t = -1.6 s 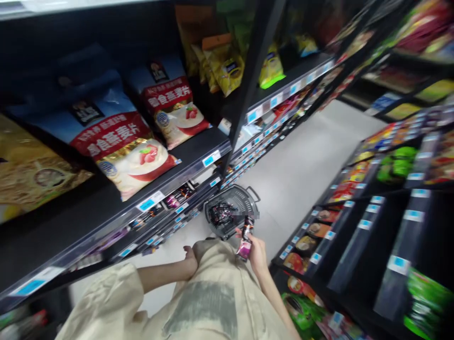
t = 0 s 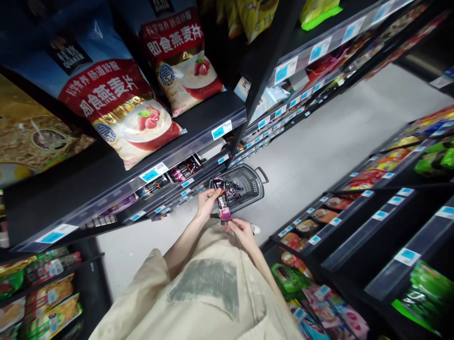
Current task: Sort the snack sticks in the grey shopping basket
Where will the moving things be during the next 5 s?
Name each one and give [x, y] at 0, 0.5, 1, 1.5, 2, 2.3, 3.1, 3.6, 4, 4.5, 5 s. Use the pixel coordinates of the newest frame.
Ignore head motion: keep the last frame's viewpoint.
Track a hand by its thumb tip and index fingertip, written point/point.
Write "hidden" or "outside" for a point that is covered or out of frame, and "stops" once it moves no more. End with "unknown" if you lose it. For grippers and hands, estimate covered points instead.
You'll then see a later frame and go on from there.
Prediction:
black and pink snack stick: [222, 201] [229, 202] [231, 204] [233, 207] [233, 207] [232, 211] [222, 210] [245, 206] [256, 220] stops
left hand: [223, 189]/[222, 196] [236, 203]/[230, 193] [237, 216]/[234, 199] [240, 218]/[237, 209] [239, 217]/[234, 209] [237, 210]/[231, 207] [224, 194]/[230, 207] [241, 214]/[241, 208] [238, 216]/[237, 211] stops
right hand: [228, 221]/[225, 227] [232, 220]/[231, 231] [234, 217]/[230, 229] [236, 219]/[235, 233] [236, 219]/[233, 232] [232, 220]/[235, 234] [225, 229]/[225, 240] [236, 222]/[231, 231] [243, 220]/[238, 224] [246, 218]/[240, 224] unknown

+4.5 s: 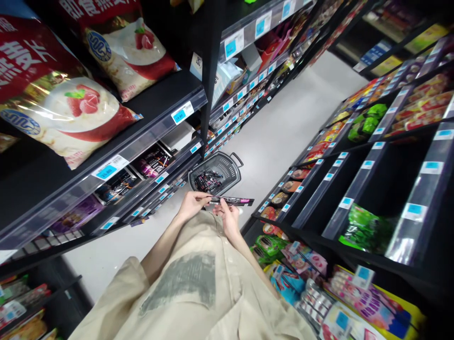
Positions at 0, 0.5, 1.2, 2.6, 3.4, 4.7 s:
black and pink snack stick: [231, 200] [230, 200] [231, 198] [227, 190] [221, 188] [222, 198]
left hand: [214, 198]/[213, 197] [213, 197]/[213, 195] [214, 196]/[213, 191] [209, 188]/[209, 184] [203, 187]/[202, 182] [212, 208]/[216, 202]

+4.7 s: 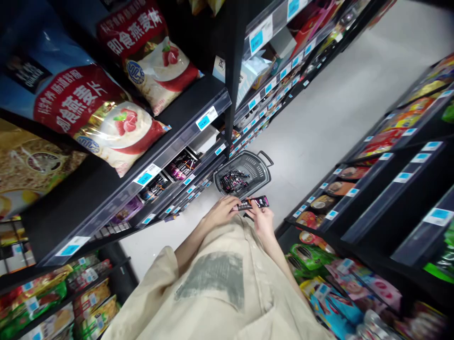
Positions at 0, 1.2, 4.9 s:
black and pink snack stick: [250, 203] [186, 160] hidden
left hand: [239, 213]/[242, 207] [187, 164]/[182, 158] [269, 177]/[274, 179]
right hand: [251, 200]/[255, 203] [255, 209]/[252, 208] [282, 162]/[273, 169]

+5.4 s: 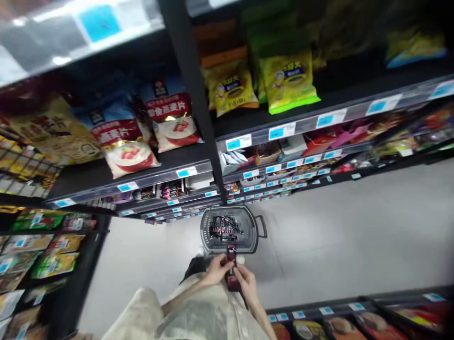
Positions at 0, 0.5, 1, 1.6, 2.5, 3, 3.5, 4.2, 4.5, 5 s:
black and pink snack stick: [232, 267] [171, 283] [96, 305] [103, 325] outside outside outside outside stops
left hand: [233, 264]/[231, 263] [173, 272]/[170, 274] [102, 290]/[114, 288] outside/[110, 337] outside outside outside unknown
right hand: [234, 269]/[231, 266] [167, 277]/[174, 280] [98, 294]/[110, 293] [108, 311]/[120, 311] [135, 339]/[155, 320] outside outside outside/[155, 332] outside/[156, 336] outside

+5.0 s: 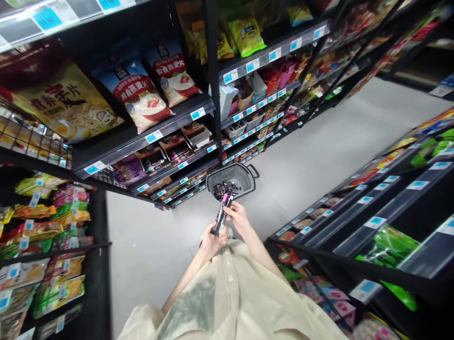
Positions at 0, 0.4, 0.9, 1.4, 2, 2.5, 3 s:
black and pink snack stick: [222, 214] [218, 208] [215, 208] [218, 209] [214, 207] [174, 157] [186, 150]
left hand: [217, 220]/[228, 222] [202, 211]/[208, 216] [189, 211]/[204, 220] [206, 217]/[208, 211] [211, 214]/[213, 209] [175, 160]/[178, 158] [183, 150]/[184, 150]
right hand: [223, 208]/[226, 206] [220, 210]/[224, 210] [217, 210]/[221, 210] [221, 205]/[221, 204] [218, 198]/[213, 204] [230, 186]/[227, 189] [227, 190]/[225, 191]

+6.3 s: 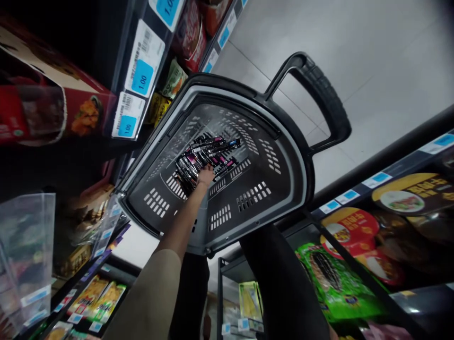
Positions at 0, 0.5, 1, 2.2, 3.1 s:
left hand: [210, 177]/[212, 178] [204, 202]/[209, 207] unknown

